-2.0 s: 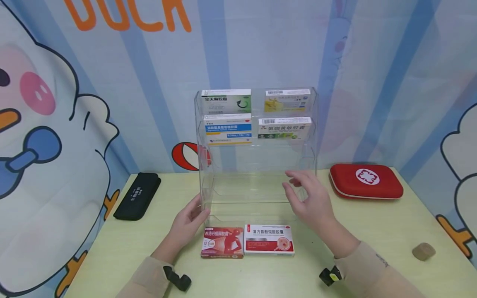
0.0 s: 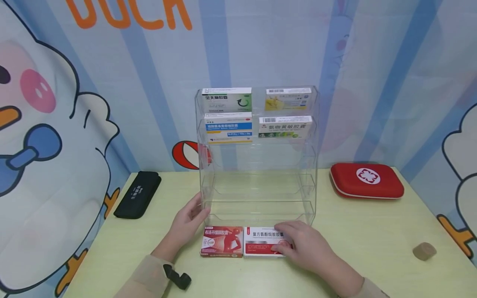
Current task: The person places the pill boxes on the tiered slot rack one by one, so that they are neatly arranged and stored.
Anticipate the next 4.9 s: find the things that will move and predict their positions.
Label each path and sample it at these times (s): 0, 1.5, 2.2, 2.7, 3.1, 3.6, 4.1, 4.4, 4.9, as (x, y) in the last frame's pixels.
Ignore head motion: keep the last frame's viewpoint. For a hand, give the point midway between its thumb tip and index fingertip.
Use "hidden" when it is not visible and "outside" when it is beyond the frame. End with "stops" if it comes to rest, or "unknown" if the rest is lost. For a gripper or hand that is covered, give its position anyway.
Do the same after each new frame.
white pill box with red stripe: (269, 241) (268, 209) (250, 159) (239, 152) (232, 155) (228, 157) stops
right hand: (271, 230) (278, 204) (263, 158) (251, 147) (244, 149) (240, 153) (244, 157) (244, 167) (232, 204)

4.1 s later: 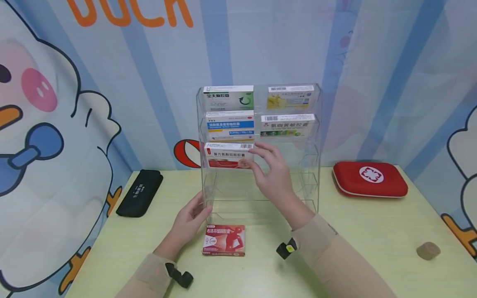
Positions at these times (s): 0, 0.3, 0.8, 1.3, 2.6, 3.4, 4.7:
red pill box with human figure: (224, 240) (224, 240) (224, 240) (224, 240) (225, 241) (242, 220) (286, 145)
right hand: (246, 155) (246, 166) (233, 203) (234, 223) (235, 230) (254, 212) (299, 145)

